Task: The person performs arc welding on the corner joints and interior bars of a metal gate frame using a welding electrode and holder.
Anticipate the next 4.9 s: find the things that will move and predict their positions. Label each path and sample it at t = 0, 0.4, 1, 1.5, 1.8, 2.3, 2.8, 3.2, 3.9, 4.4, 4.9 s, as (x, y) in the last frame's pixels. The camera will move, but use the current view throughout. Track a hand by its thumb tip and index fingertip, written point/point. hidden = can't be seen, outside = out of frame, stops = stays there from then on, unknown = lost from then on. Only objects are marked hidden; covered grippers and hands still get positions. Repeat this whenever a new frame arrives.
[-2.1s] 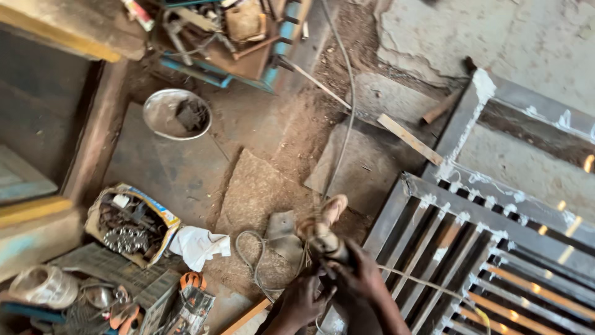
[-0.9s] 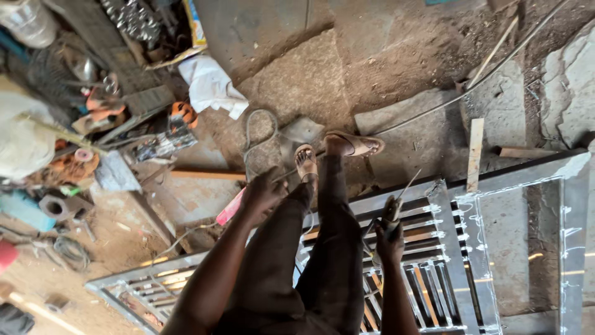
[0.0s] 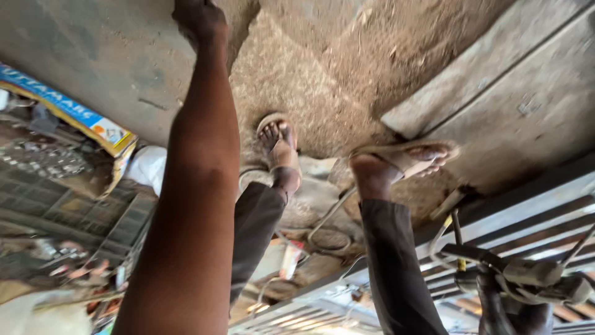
electrode holder with clamped electrode and cable: (530, 277) (443, 233) (548, 310) (563, 302) (573, 312) (581, 311) outside outside outside outside outside
thin welding rod: (310, 21) (326, 61) outside outside outside outside outside outside outside outside outside
left hand: (212, 3)/(210, 15) (350, 112)/(349, 110) outside outside outside outside outside outside outside outside outside
right hand: (484, 278)/(514, 271) (426, 245)/(451, 231) (537, 316)/(547, 302) (571, 311)/(558, 292) outside/(571, 297) outside/(582, 295) outside/(594, 298) outside outside outside outside

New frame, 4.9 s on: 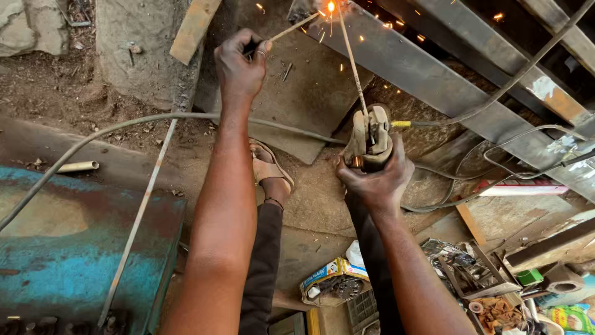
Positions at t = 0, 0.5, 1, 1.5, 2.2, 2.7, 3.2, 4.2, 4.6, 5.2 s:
left hand: (266, 42)/(260, 48) (267, 40)/(260, 45) (267, 36)/(260, 45) (269, 37)/(261, 45) (271, 37)/(264, 45) (272, 39)/(263, 47) (270, 35)/(260, 39) (276, 40)/(268, 46) (274, 39)/(268, 45) (277, 43)/(272, 54)
right hand: (340, 158)/(376, 129) (336, 159)/(368, 142) (340, 154)/(373, 130) (337, 155)/(366, 139) (337, 153)/(365, 138) (335, 155)/(367, 135) (337, 156)/(376, 127) (337, 153)/(369, 127) (336, 154)/(371, 127) (336, 152)/(366, 129)

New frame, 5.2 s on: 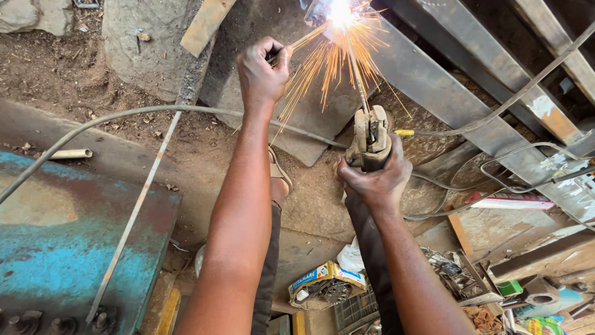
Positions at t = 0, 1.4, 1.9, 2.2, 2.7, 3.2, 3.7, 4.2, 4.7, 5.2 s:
electrode holder with clamped electrode and cable: (372, 138) (376, 134) (368, 130) (370, 129) (371, 127) (372, 126) (375, 125) (385, 127) (387, 117) (390, 99)
thin welding rod: (306, 38) (305, 40) (303, 45) (305, 43) (307, 39) (295, 56) (248, 32) outside outside outside
left hand: (288, 46)/(283, 56) (294, 48)/(286, 65) (290, 50)/(285, 64) (289, 47)/(281, 60) (292, 56)/(285, 75) (282, 83)/(282, 84) (266, 64)/(269, 57) (236, 38)/(249, 51) outside outside
right hand: (340, 157)/(371, 136) (342, 152)/(375, 130) (336, 150)/(366, 133) (337, 148)/(368, 127) (336, 147)/(367, 129) (337, 145)/(367, 126) (339, 146)/(371, 124) (343, 145)/(376, 122) (347, 143)/(381, 109) (345, 130)/(381, 104)

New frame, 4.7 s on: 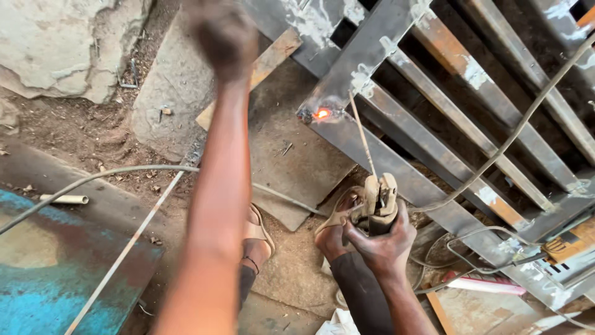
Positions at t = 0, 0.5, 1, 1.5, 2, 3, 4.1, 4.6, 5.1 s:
electrode holder with clamped electrode and cable: (380, 203) (383, 189) (377, 178) (392, 177) (398, 173) (402, 161) (401, 173) (408, 170) (394, 172)
thin welding rod: (252, 67) (268, 25) outside (248, 30) (242, 13) outside (291, 22) (279, 23) (244, 36)
left hand: outside/(236, 15) outside/(258, 12) (268, 17)/(263, 26) (250, 52)/(239, 60) (252, 11)/(243, 19) (253, 24)/(254, 32) (300, 60)/(293, 72) (259, 27)/(246, 28) (239, 64)/(237, 71)
right hand: (346, 222)/(376, 196) (345, 210)/(376, 192) (348, 193)/(384, 174) (359, 190)/(391, 172) (360, 194)/(394, 178) (367, 190)/(398, 175) (365, 190)/(395, 179) (369, 186)/(401, 172) (363, 182)/(392, 170)

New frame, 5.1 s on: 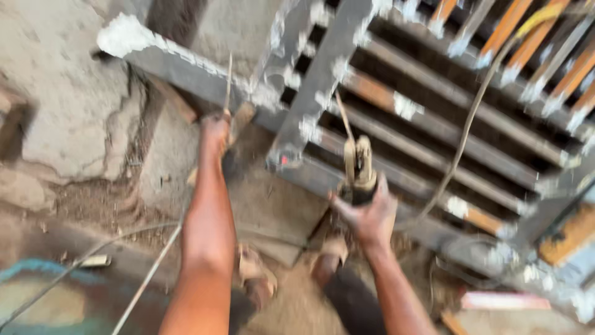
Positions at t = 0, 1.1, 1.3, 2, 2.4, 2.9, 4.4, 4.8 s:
electrode holder with clamped electrode and cable: (359, 169) (363, 163) (360, 161) (359, 164) (358, 167) (355, 162) outside outside
left hand: (228, 107)/(229, 114) (203, 49)/(207, 60) (204, 40)/(202, 46) (232, 59)/(231, 64) (222, 86)/(221, 95) (234, 148)/(232, 154) (181, 174)/(174, 194) outside
right hand: (332, 184)/(359, 168) (333, 186)/(360, 168) (333, 185)/(360, 168) (330, 185)/(357, 171) (330, 190)/(357, 174) (329, 186)/(354, 172) outside/(589, 306) outside

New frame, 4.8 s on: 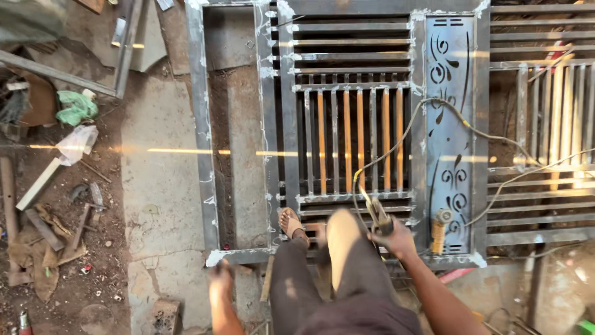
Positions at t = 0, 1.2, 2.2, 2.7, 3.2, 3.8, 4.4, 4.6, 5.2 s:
electrode holder with clamped electrode and cable: (380, 220) (385, 208) (379, 216) (443, 212) (423, 203) (362, 216) (350, 232) (342, 226) (342, 231)
thin welding rod: (288, 21) hidden hidden hidden hidden (272, 222) (286, 222) stops
left hand: (228, 252)/(228, 260) (209, 23)/(201, 26) (262, 153)/(262, 159) (267, 223)/(260, 231) (261, 256)/(272, 254) (279, 241)/(276, 244) (289, 230)/(288, 227) stops
right hand: (370, 236)/(380, 225) (354, 204)/(368, 198) (373, 226)/(389, 208) (431, 220)/(437, 214) (415, 223)/(417, 215) (358, 237)/(359, 215) (339, 247)/(348, 224) (334, 243)/(341, 222) (333, 247)/(339, 227)

